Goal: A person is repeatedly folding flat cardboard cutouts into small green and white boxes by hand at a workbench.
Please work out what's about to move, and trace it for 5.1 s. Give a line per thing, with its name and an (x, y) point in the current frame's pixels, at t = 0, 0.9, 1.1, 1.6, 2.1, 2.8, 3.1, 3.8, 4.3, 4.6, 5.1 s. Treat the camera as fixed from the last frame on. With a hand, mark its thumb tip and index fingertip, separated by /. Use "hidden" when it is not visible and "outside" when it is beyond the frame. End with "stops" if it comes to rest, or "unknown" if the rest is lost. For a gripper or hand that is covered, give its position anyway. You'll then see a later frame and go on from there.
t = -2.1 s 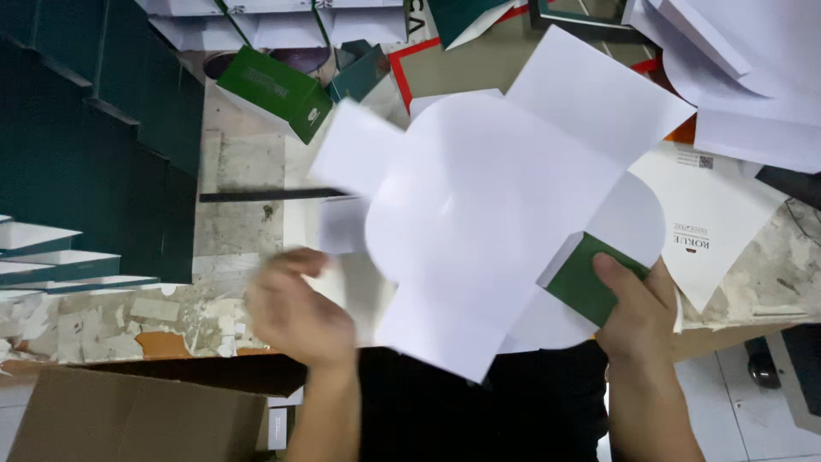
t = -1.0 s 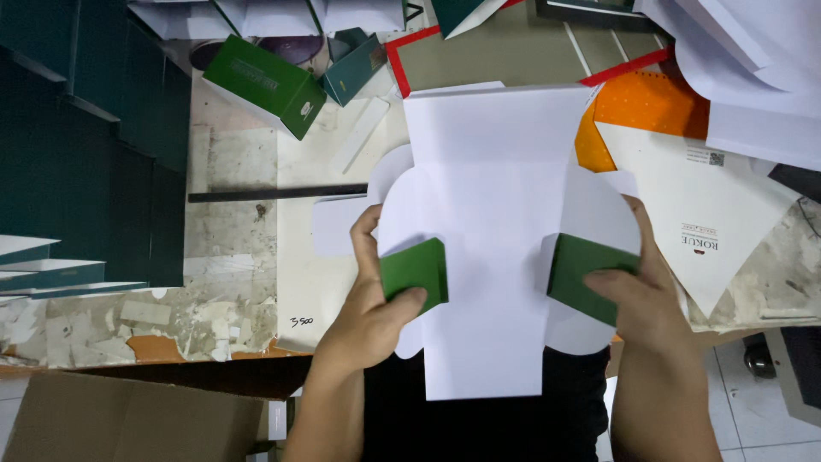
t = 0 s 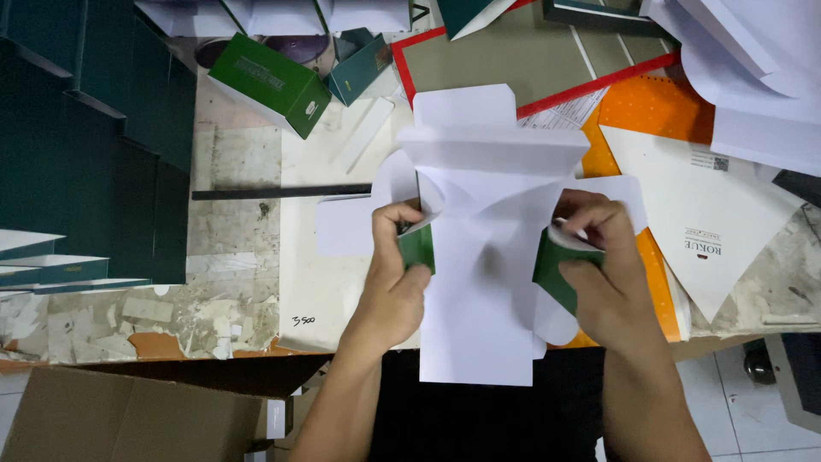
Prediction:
green and white cardboard box cutout: (482, 254) (484, 266) (484, 271) (484, 272) (485, 276) (485, 273) (486, 274) (485, 277) (486, 280) (485, 279) (491, 283)
left hand: (414, 278)/(421, 217) (427, 262)/(422, 201) (427, 256)/(431, 216) (434, 253)/(431, 222) (443, 278)/(425, 221) (438, 240)/(442, 222) (443, 224)/(454, 233) (443, 220)/(454, 237) (467, 218)/(476, 229) (472, 219)/(477, 229) (451, 238)/(460, 241)
right hand: (571, 258)/(570, 222) (546, 225)/(539, 194) (550, 232)/(532, 214) (557, 244)/(531, 219) (545, 251)/(539, 237) (545, 238)/(531, 211) (549, 229)/(539, 213) (553, 233)/(553, 236) (543, 218)/(547, 228) (535, 226)/(542, 228) (535, 226)/(537, 228)

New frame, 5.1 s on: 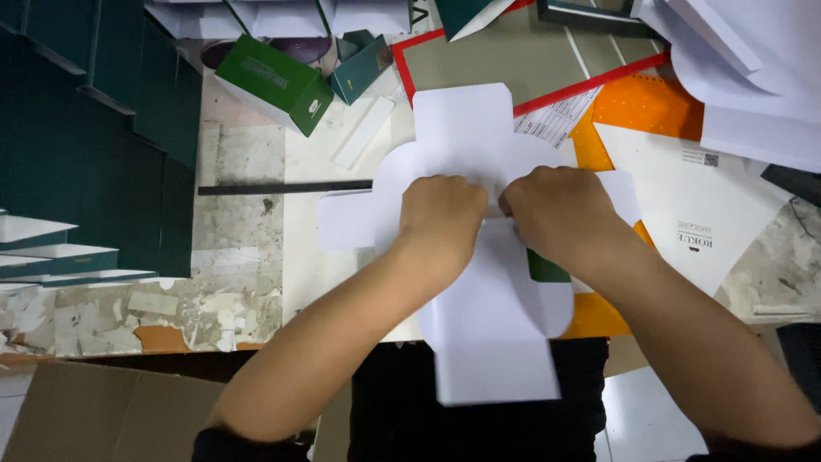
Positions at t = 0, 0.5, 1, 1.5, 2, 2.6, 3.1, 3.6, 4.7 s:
green and white cardboard box cutout: (490, 272) (467, 195) (473, 217) (475, 233) (481, 264) (473, 273) (470, 272) (474, 271) (480, 175)
left hand: (451, 228)/(460, 232) (407, 205)/(379, 159) (411, 244)/(384, 206) (415, 246)/(418, 234) (425, 240)/(425, 235) (432, 317)/(421, 254) (420, 262)/(422, 232) (425, 254)/(437, 248) (449, 218)/(406, 142)
right hand: (532, 216)/(534, 218) (626, 188)/(664, 155) (532, 253)/(549, 214) (536, 252)/(538, 244) (520, 240)/(525, 237) (542, 269)/(505, 255) (522, 268)/(495, 229) (520, 245)/(512, 252) (498, 196)/(502, 194)

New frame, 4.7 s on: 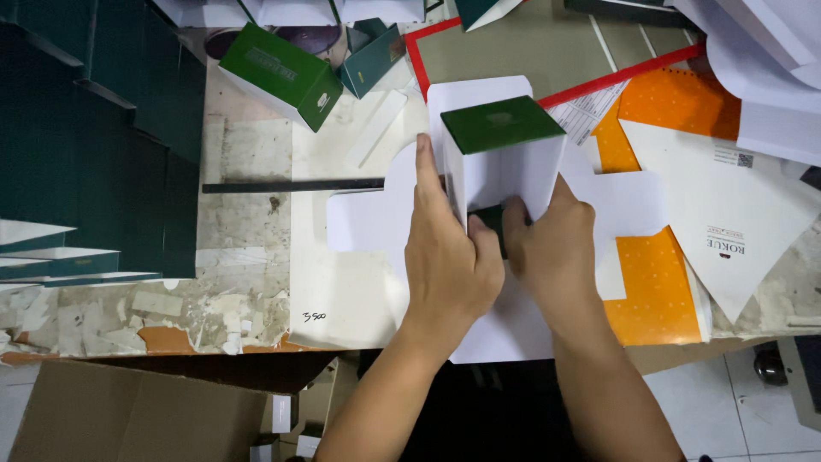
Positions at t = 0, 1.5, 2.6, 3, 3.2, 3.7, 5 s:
green and white cardboard box cutout: (503, 180) (504, 227) (490, 270) (490, 271) (491, 269) (500, 237) (482, 245)
left hand: (469, 227)/(424, 144) (484, 199)/(470, 188) (470, 170)/(549, 109) (457, 200)/(529, 112) (459, 202)/(534, 125) (501, 214)/(445, 125) (447, 256)/(433, 155)
right hand: (520, 201)/(524, 199) (528, 204)/(518, 156) (507, 223)/(508, 182) (507, 212)/(506, 191) (507, 219)/(502, 189) (519, 206)/(518, 157) (492, 230)/(497, 164)

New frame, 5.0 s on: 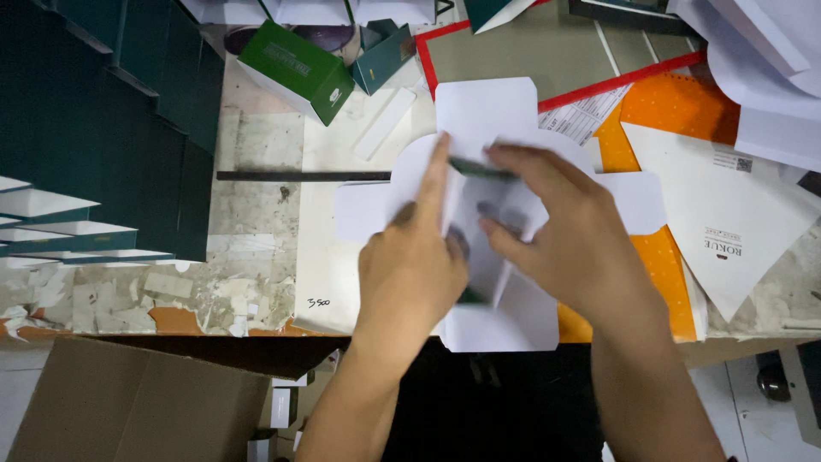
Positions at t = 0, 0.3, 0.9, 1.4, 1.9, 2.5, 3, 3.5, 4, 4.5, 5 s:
green and white cardboard box cutout: (481, 231) (458, 180) (495, 244) (489, 231) (485, 256) (483, 264) (484, 229) (494, 266) (471, 269) (477, 261) (472, 254)
left hand: (448, 242)/(437, 145) (449, 205)/(376, 179) (458, 222)/(454, 157) (450, 197)/(445, 155) (463, 202)/(477, 185) (446, 209)/(492, 171) (450, 223)/(436, 159) (448, 247)/(459, 180) (441, 205)/(476, 178) (492, 262)/(471, 185) (488, 254)/(462, 199)
right hand: (491, 217)/(497, 153) (490, 223)/(526, 167) (525, 225)/(526, 155) (516, 189)/(518, 154) (505, 210)/(504, 176) (502, 225)/(503, 174) (512, 208)/(520, 155) (505, 213)/(492, 203) (487, 217)/(487, 193) (504, 281)/(486, 257) (512, 272)/(489, 265)

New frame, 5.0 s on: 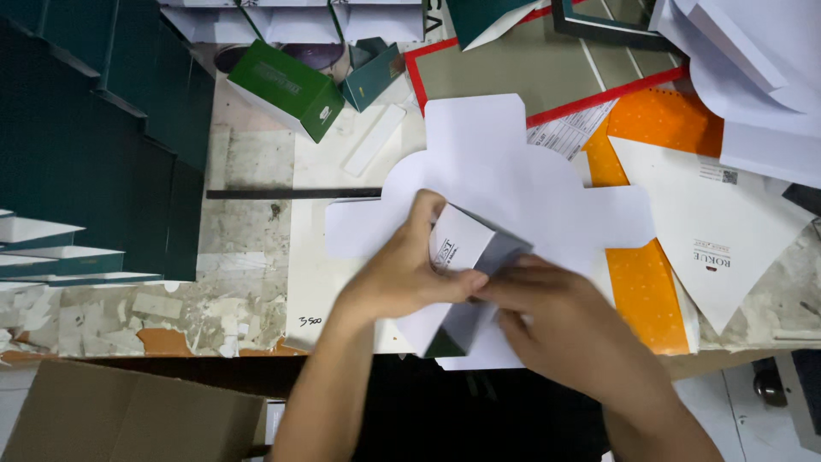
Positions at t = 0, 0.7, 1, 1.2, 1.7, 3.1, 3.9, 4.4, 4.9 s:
green and white cardboard box cutout: (462, 272) (491, 279) (488, 282) (493, 284) (488, 283) (269, 383) (282, 404) (291, 419) (291, 419)
left hand: (478, 272)/(451, 216) (458, 254)/(463, 263) (455, 256)/(454, 263) (468, 251)/(461, 266) (417, 265)/(428, 274) (242, 387)/(269, 333) (400, 359)/(410, 322) (419, 327)/(454, 306) (445, 296)/(436, 241)
right hand: (502, 289)/(478, 283) (525, 240)/(519, 242) (525, 244)/(517, 243) (508, 250)/(508, 245) (530, 253)/(524, 252) (505, 369)/(504, 290) (518, 355)/(505, 320) (552, 343)/(514, 312) (514, 292)/(529, 243)

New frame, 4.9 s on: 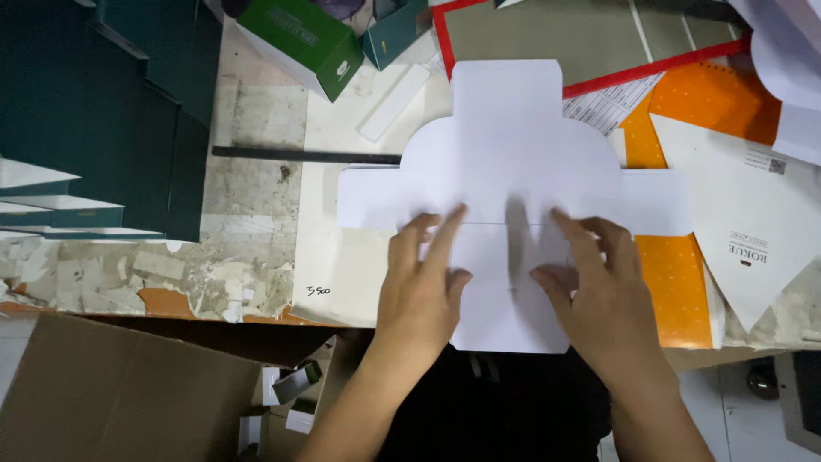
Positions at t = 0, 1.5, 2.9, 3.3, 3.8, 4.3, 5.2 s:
green and white cardboard box cutout: (511, 200) (511, 201) (509, 200) (513, 202) (516, 239) (522, 188) (519, 185)
left hand: (463, 274)/(460, 215) (470, 210)/(481, 163) (492, 236)/(472, 177) (399, 223)/(407, 160) (475, 342)/(482, 340) (475, 299)/(489, 304) (508, 286)/(513, 259)
right hand: (537, 274)/(557, 222) (496, 227)/(504, 169) (554, 223)/(552, 183) (539, 216)/(542, 169) (671, 210)/(638, 209) (554, 304)/(536, 287) (539, 296)/(554, 237)

